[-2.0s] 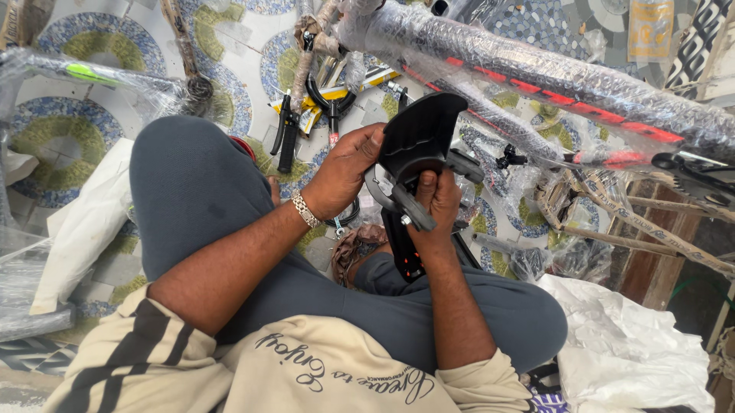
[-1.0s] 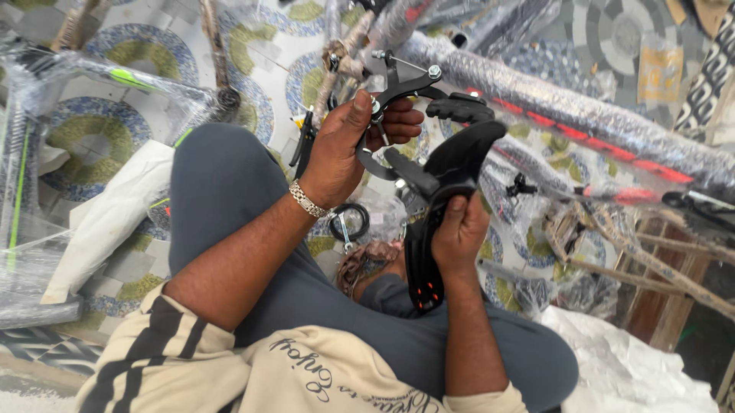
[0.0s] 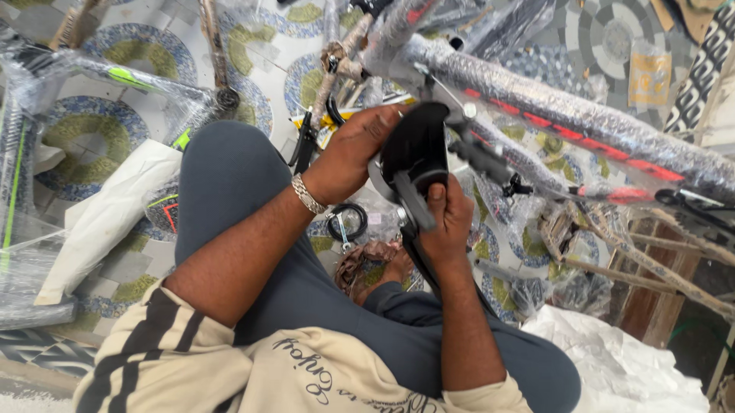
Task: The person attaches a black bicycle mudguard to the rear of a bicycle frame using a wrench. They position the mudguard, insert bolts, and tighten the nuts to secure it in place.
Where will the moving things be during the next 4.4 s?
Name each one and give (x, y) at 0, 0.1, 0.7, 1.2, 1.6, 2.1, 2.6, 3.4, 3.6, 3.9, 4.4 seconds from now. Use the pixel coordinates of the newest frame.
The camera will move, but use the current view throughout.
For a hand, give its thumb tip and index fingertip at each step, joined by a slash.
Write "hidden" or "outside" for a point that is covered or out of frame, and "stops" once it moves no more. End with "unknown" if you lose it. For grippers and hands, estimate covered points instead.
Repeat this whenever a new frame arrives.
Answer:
black mudguard with orange marks: (421, 184) (429, 181) (443, 173) (441, 163) (441, 158) (445, 161) (443, 160) (427, 139) (412, 145) (403, 150) (370, 139)
black brake caliper: (419, 155) (417, 141) (441, 146) (451, 151) (447, 138) (450, 137) (435, 133) (445, 127) (446, 156) (431, 156) (360, 92)
left hand: (383, 112)/(416, 116) (382, 98)/(410, 126) (420, 127)/(434, 146) (415, 125)/(422, 153) (411, 109)/(424, 137) (424, 116)/(426, 146) (415, 123)/(424, 135) (400, 123)/(410, 123) (361, 105)/(392, 86) (406, 148)/(402, 119) (318, 56)/(346, 78)
right hand: (436, 184)/(425, 187) (443, 185)/(429, 173) (459, 171)/(441, 178) (457, 167)/(438, 170) (460, 163)/(443, 176) (468, 160)/(447, 163) (461, 162)/(444, 171) (454, 142)/(470, 103) (429, 126)/(451, 99) (413, 113)/(445, 101) (402, 133)/(433, 101)

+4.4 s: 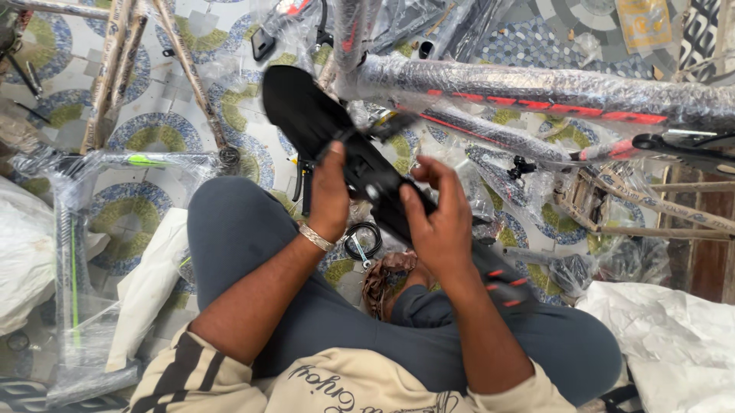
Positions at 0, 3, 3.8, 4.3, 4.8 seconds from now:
black mudguard with orange marks: (385, 193) hidden hidden outside outside
black brake caliper: (370, 158) hidden hidden outside outside
right hand: (405, 188)/(421, 161) (390, 207)/(398, 190) (364, 174)/(367, 174) (354, 108)/(358, 102) outside

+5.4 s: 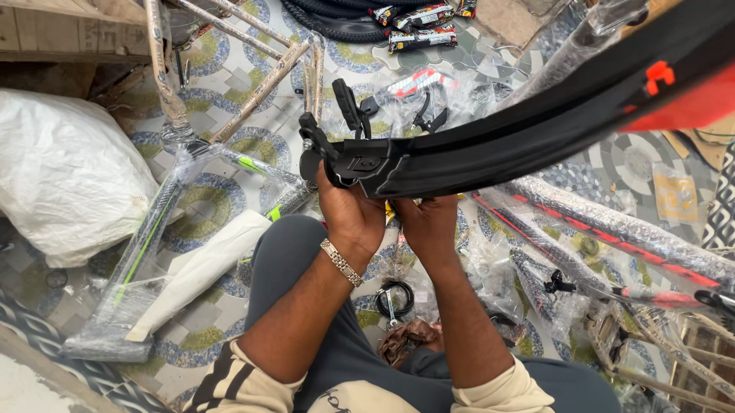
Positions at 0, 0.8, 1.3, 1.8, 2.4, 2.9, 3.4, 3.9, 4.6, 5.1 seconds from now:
black mudguard with orange marks: (505, 143) (429, 65) outside (481, 89) (514, 150) (529, 160) (520, 149) (506, 142) stops
black brake caliper: (333, 128) (311, 66) outside (414, 51) (451, 94) (466, 108) (499, 115) (505, 115) (502, 114) (508, 109)
left hand: (324, 158)/(356, 151) (297, 98)/(329, 86) outside (391, 25)/(401, 36) (431, 78)/(437, 98) (448, 94)/(453, 106) (474, 102)/(471, 131) (481, 102)/(472, 138) (473, 99)/(471, 138) (479, 98)/(477, 136)
right hand: (388, 187)/(392, 178) (519, 184)/(586, 139) (577, 224)/(630, 200) (560, 214)/(606, 190) (604, 170)/(613, 167) (626, 182)/(642, 180) (639, 212)/(622, 197) (440, 199)/(461, 167) (424, 170)/(471, 136) (476, 191)/(503, 181)

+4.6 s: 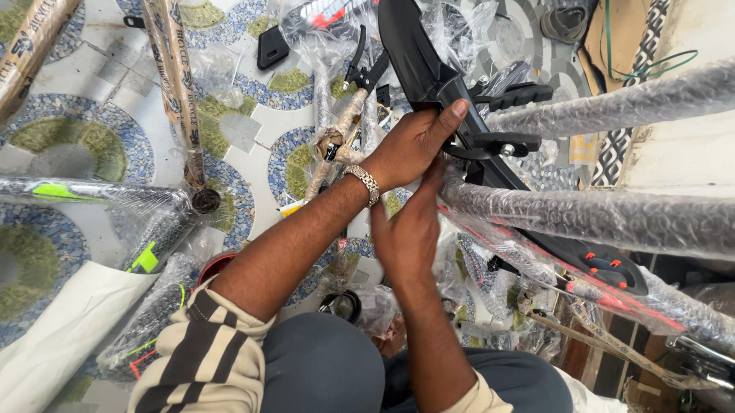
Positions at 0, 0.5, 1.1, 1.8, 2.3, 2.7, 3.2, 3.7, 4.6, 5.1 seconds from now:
black mudguard with orange marks: (503, 174) (500, 175) (502, 175) (506, 176) (506, 177) (504, 172) (521, 202) (522, 180) (464, 180) (462, 162)
black brake caliper: (491, 128) (504, 127) (505, 129) (496, 133) (492, 127) (472, 120) (435, 107) (424, 97) (404, 80) (401, 70)
left hand: (457, 108)/(438, 147) (467, 109)/(448, 149) (479, 112)/(449, 150) (458, 115)/(442, 154) (454, 109)/(448, 145) (432, 119)/(443, 125) (407, 131)/(405, 116) (373, 116)/(394, 113) (369, 114)/(377, 120) (362, 130)/(359, 120)
right hand: (375, 198)/(445, 158) (442, 224)/(475, 209) (436, 191)/(461, 166) (439, 191)/(453, 176) (437, 189)/(451, 174) (447, 204)/(448, 201) (471, 213)/(479, 185) (548, 189)/(525, 155) (415, 184)/(415, 171) (413, 170)/(409, 154)

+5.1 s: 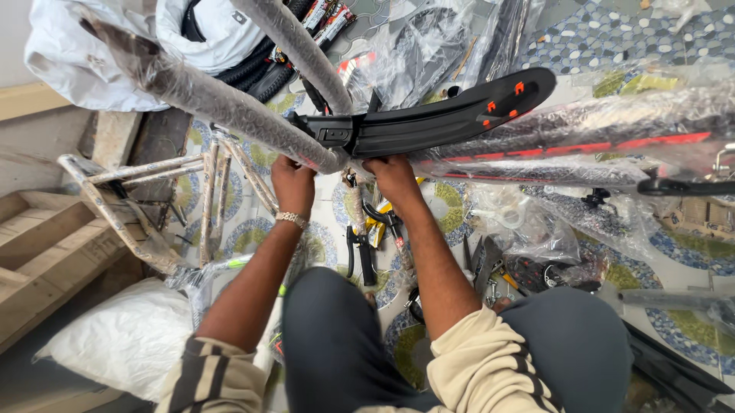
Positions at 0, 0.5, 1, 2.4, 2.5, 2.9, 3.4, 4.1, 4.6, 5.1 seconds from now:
black mudguard with orange marks: (419, 126) (429, 131) (431, 121) (411, 124) (414, 123) (419, 128) (425, 119) (398, 113) stops
black brake caliper: (308, 112) (325, 108) (325, 103) (323, 107) hidden hidden hidden (303, 128) (305, 122) (310, 119)
small silver nut: hidden hidden hidden hidden hidden hidden (425, 239) (378, 173) (379, 150) hidden
left hand: (310, 159)/(308, 154) (353, 156)/(325, 145) (354, 148)/(324, 137) (354, 150)/(323, 144) (353, 150)/(323, 148) (340, 152)/(314, 145) (344, 150)/(317, 141) (345, 140)/(319, 138) (349, 139)/(313, 131) (349, 143)/(314, 131)
right hand: (365, 160)/(365, 151) (374, 157)/(370, 151) (369, 157)/(370, 152) (401, 183)/(400, 178) (440, 191)/(442, 190) (438, 250)/(440, 238) (419, 242)/(426, 237) (378, 182)/(382, 164) (381, 156)/(385, 146) (376, 138)/(374, 134)

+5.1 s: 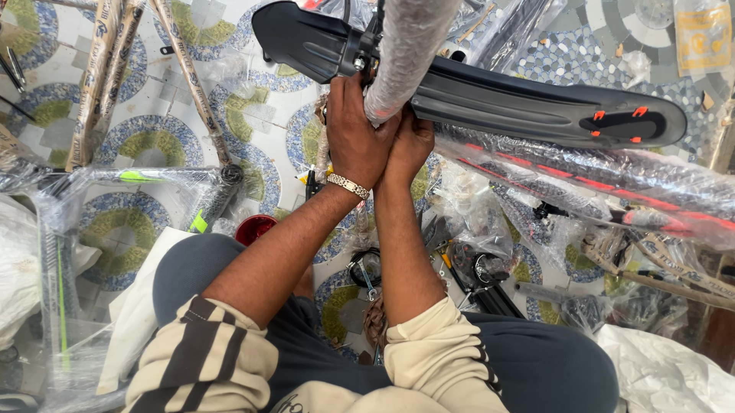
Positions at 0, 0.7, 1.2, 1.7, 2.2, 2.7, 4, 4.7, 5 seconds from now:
black mudguard with orange marks: (477, 98) (479, 100) (482, 106) (479, 114) (479, 106) (481, 101) (480, 93) stops
black brake caliper: (362, 57) (359, 58) (338, 63) (339, 62) (340, 60) (341, 59) (373, 51) stops
left hand: (397, 108)/(362, 75) (391, 110)/(360, 75) (380, 113)/(353, 79) (369, 113)/(345, 78) (374, 111)/(352, 80) (386, 108)/(353, 73) (394, 103)/(366, 62) (398, 102)/(365, 62) (391, 98)/(360, 60)
right hand: (407, 105)/(404, 97) (394, 102)/(403, 93) (414, 161)/(421, 151) (388, 213)/(392, 205) (391, 212)/(388, 208) (393, 151)/(395, 150) (407, 93)/(411, 91) (407, 93)/(411, 87) (401, 95)/(413, 80)

